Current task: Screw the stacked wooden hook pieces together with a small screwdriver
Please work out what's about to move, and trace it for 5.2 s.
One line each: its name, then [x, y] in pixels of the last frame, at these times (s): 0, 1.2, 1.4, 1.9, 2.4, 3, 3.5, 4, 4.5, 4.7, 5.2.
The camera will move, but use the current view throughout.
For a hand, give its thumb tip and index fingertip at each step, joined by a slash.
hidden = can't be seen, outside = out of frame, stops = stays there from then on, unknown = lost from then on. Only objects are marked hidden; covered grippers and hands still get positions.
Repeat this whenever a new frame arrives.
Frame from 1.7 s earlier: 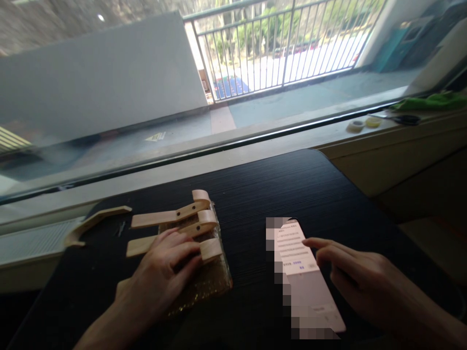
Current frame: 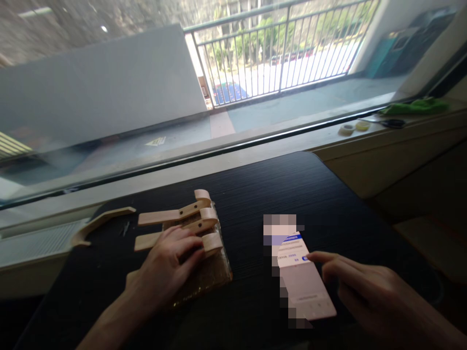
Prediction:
right hand: [339, 281]/[323, 286] [356, 298]/[336, 303] [361, 304]/[338, 305] [368, 307]/[342, 307] [340, 307]/[318, 312] [351, 302]/[331, 304] [354, 303]/[331, 307] [355, 303]/[333, 306] [357, 302]/[333, 304] [356, 303]/[333, 305] [352, 297]/[329, 299]

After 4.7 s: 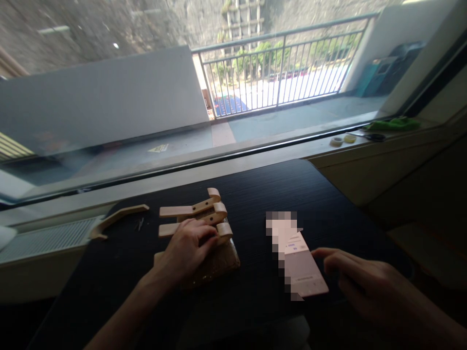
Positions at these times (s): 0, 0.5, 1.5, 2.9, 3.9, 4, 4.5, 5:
right hand: [342, 275]/[324, 276] [340, 272]/[321, 273] [321, 241]/[306, 243] [329, 251]/[312, 251] [322, 252]/[310, 256] [322, 252]/[311, 257] [319, 253]/[309, 256] [319, 250]/[308, 254]

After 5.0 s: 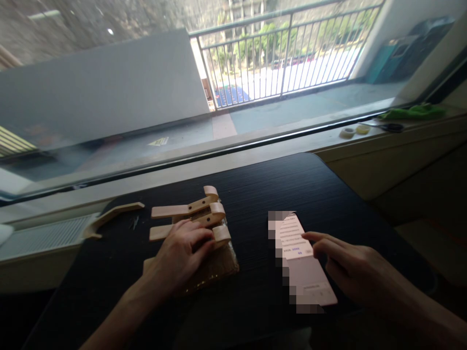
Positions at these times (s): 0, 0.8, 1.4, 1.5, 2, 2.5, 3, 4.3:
right hand: [328, 257]/[315, 260] [334, 270]/[320, 274] [333, 267]/[317, 270] [332, 267]/[316, 267] [338, 260]/[319, 261] [332, 254]/[315, 257] [325, 244]/[307, 246] [332, 256]/[315, 259]

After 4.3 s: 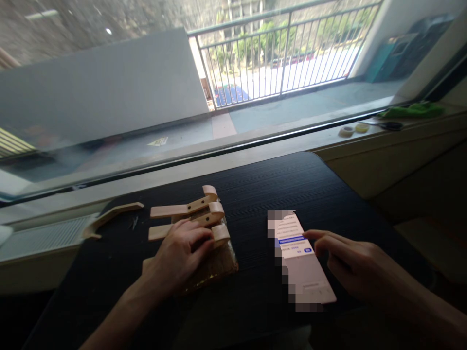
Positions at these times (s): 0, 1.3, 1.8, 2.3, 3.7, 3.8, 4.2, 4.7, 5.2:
small black screwdriver: hidden hidden hidden [366, 230] [364, 246] [364, 247] [362, 249] [363, 248] [353, 269]
right hand: [330, 255]/[314, 257] [351, 276]/[332, 279] [351, 275]/[329, 276] [338, 208]/[322, 205] [365, 208]/[359, 206] [366, 211]/[357, 207] [363, 213]/[357, 209] [364, 215]/[355, 211] [329, 266]/[310, 240]

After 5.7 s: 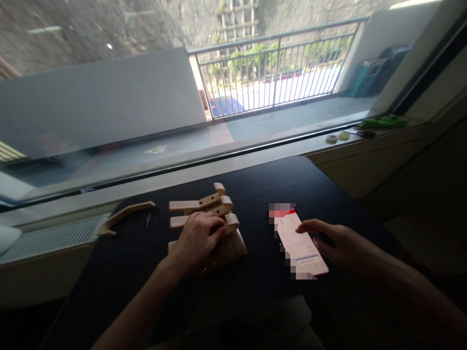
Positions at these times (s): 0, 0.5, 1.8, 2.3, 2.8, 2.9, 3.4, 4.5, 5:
small black screwdriver: [326, 240] [339, 245] [342, 247] [336, 261] [337, 221] [337, 210] [344, 229] [343, 260] [340, 264]
right hand: [314, 240]/[299, 232] [325, 244]/[308, 235] [326, 247]/[310, 240] [322, 262]/[305, 256] unknown

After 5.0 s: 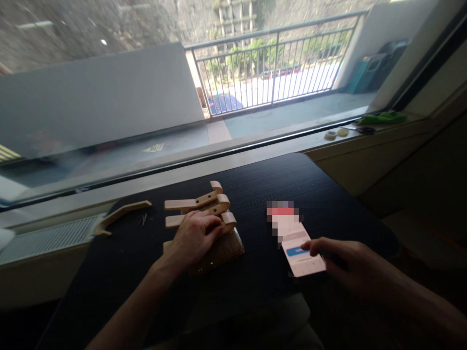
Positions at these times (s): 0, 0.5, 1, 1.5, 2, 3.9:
small black screwdriver: [338, 262] [339, 262] [338, 266] [351, 260] [354, 258] [246, 251]
right hand: [322, 258]/[304, 252] [322, 256]/[308, 252] [325, 261]/[306, 255] [338, 258]/[317, 249] [339, 254]/[321, 248] [294, 267]/[303, 239]

